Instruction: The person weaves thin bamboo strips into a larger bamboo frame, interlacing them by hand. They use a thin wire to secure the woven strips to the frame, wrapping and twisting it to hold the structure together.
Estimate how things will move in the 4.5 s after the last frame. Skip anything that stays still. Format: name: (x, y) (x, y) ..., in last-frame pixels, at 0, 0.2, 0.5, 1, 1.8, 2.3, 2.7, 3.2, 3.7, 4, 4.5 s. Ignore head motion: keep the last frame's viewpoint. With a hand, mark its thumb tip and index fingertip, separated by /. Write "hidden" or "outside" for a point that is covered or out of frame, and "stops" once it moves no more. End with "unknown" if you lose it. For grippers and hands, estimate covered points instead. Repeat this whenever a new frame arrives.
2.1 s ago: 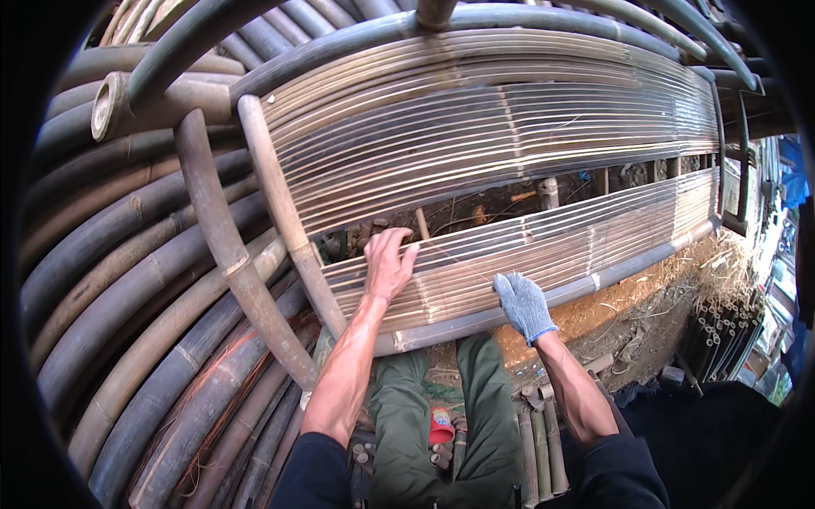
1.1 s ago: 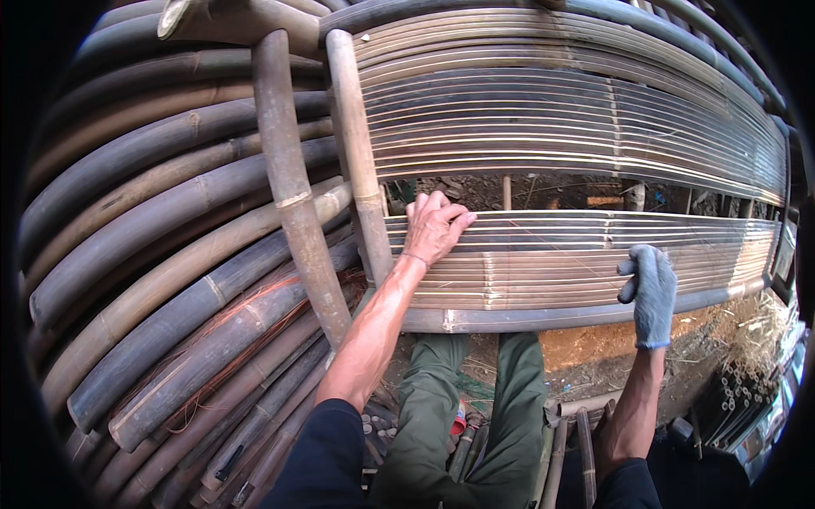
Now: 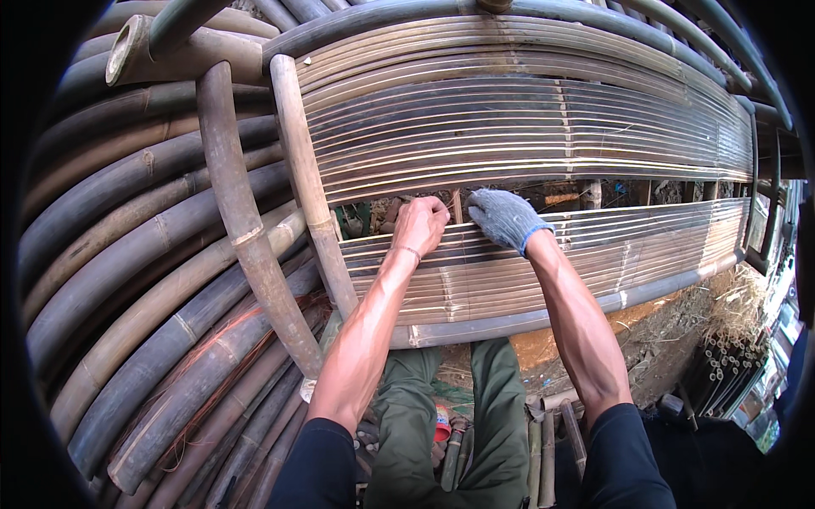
thin copper wire: (456, 214) (463, 226) (467, 236) (523, 305) (515, 287) (488, 280) (480, 282) (499, 306) (499, 234) (478, 252) (481, 260)
left hand: (447, 210)/(442, 213) (447, 230)/(442, 236) (460, 234)/(455, 233) (453, 228)/(451, 229) (448, 231)/(442, 212) (485, 258)/(484, 262) (491, 288)/(488, 294) (521, 371)/(520, 357) (452, 224)/(449, 225) (453, 225)/(445, 231) (452, 234)/(447, 221)
right hand: (473, 211)/(474, 207) (486, 224)/(484, 203) (482, 253)/(483, 247) (571, 394)/(578, 388) (563, 349)/(565, 364) (533, 369)/(535, 381) (526, 399)/(533, 410) (495, 243)/(476, 267) (622, 221)/(593, 252) (490, 282)/(501, 294) (505, 311)/(504, 309)

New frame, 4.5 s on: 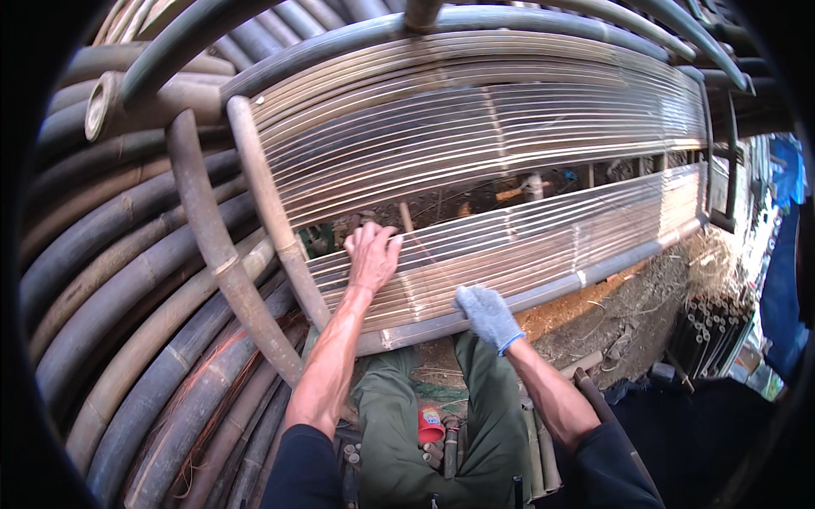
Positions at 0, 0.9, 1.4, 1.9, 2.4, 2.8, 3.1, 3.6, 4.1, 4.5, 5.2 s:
thin copper wire: hidden (580, 225) (631, 200) (568, 174) (595, 236) (588, 253) (577, 204) (636, 173) (580, 235) (586, 262) hidden
left hand: (403, 243)/(398, 232) (587, 223)/(597, 204) (546, 187)/(543, 184) (563, 183)/(555, 186) (581, 192)/(571, 189) (567, 194)/(558, 202) (562, 198)/(553, 192) (565, 198)/(558, 202) (563, 198)/(556, 206) (565, 198)/(548, 198) (638, 203)/(642, 187)
right hand: (464, 305)/(462, 303) (597, 231)/(596, 230) (677, 205)/(673, 208) (584, 178)/(578, 174) (633, 285)/(634, 289) (637, 305)/(642, 292) (583, 212)/(586, 210) (675, 183)/(671, 193) (598, 277)/(592, 264) (634, 274)/(629, 283) (682, 254)/(678, 260)

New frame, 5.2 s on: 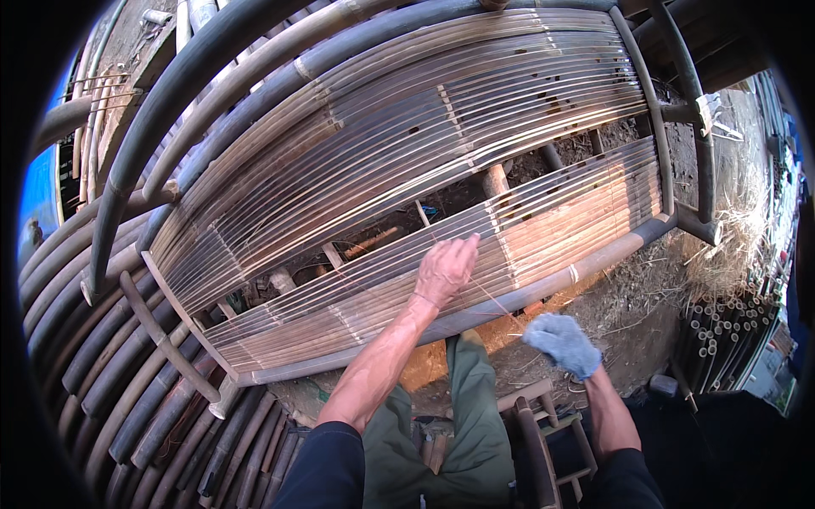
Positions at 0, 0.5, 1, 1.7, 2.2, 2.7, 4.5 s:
thin copper wire: (484, 290) (431, 218) (438, 232) (504, 303) (503, 297) (488, 297) (515, 288)
left hand: (464, 256)/(469, 232) (424, 223)/(420, 226) (428, 244)/(429, 242) (433, 232)/(429, 231) (535, 317)/(531, 314) (548, 408)/(543, 405) (441, 251)/(418, 215)
right hand: (530, 330)/(532, 334) (445, 211)/(448, 215) (458, 235)/(455, 220) (598, 416)/(606, 402) (627, 439)/(646, 420) (562, 265)/(564, 269) (598, 321)/(605, 320)

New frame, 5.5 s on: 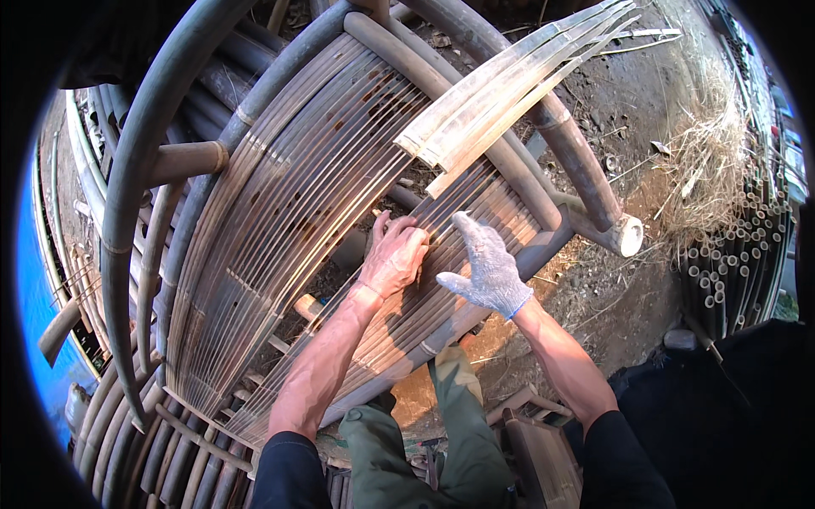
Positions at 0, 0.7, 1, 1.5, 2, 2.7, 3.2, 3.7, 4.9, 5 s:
thin copper wire: (439, 233) (383, 220) (387, 229) (488, 269) (420, 241) (410, 281) (477, 274) (422, 334) (431, 370) (431, 373)
left hand: (425, 252)/(427, 247) (380, 233)/(380, 219) (389, 239)/(389, 240) (397, 238)/(398, 250) (400, 241)/(402, 242) (402, 240)/(402, 239) (385, 252)/(375, 238) (413, 317)/(426, 311) (427, 347)/(436, 343) (425, 350)/(433, 346)
right hand: (446, 269)/(461, 223) (397, 213)/(404, 211) (399, 227)/(398, 217) (578, 301)/(582, 301) (430, 258)/(437, 250) (445, 335)/(431, 325) (558, 327)/(554, 317) (436, 350)/(428, 344) (435, 392)/(437, 387) (433, 394)/(435, 389)

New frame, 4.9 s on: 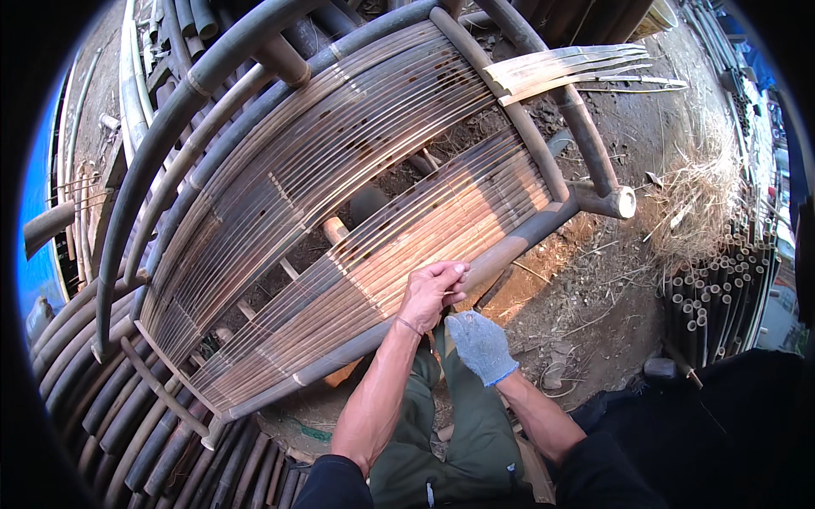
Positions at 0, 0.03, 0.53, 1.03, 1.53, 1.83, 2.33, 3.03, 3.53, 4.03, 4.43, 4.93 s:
thin copper wire: (456, 295) (456, 297) (441, 197) (425, 175) (459, 161) (460, 158) (453, 165) (445, 162) stops
left hand: (460, 263)/(466, 265) (458, 266)/(464, 267) (379, 210)/(378, 208) (384, 200)/(381, 198) (456, 155)/(454, 150) (452, 162)/(452, 160) (450, 164)/(449, 163) (437, 156)/(441, 155) (449, 165)/(448, 159) (441, 164)/(441, 162) (437, 165)/(435, 161) (441, 162)/(437, 155)
right hand: (454, 323)/(455, 322) (453, 323)/(453, 322) (490, 191)/(490, 171) (460, 148)/(451, 143) (468, 158)/(465, 157) (490, 139)/(477, 128) (468, 165)/(457, 149) (453, 156)/(457, 155) (453, 162)/(455, 157) (450, 168)/(445, 155) (448, 168)/(449, 161) (451, 163)/(453, 160)

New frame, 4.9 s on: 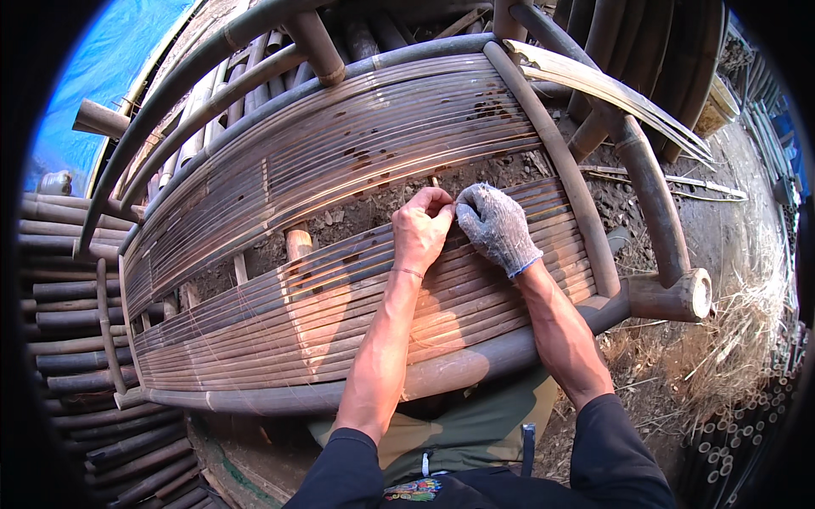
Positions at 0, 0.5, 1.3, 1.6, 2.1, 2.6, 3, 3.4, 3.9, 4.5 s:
thin copper wire: (455, 210) (456, 209) (416, 272) (413, 273) (412, 271) (463, 282) (533, 257) (437, 204) (440, 199) (528, 240)
left hand: (451, 206)/(448, 197) (447, 204)/(445, 200) (444, 202)/(438, 202) (450, 204)/(446, 207) (450, 199)/(444, 205) (488, 351)/(485, 346) (495, 244)/(491, 206) (411, 215)/(409, 217) (432, 194)/(429, 200) (434, 208)/(432, 225)
right hand: (461, 207)/(465, 205) (467, 207)/(464, 192) (455, 207)/(455, 197) (455, 210)/(456, 201) (456, 208)/(460, 204) (458, 251)/(453, 267) (605, 296)/(602, 282) (459, 185)/(464, 188) (452, 207)/(449, 182) (612, 289)/(648, 259)

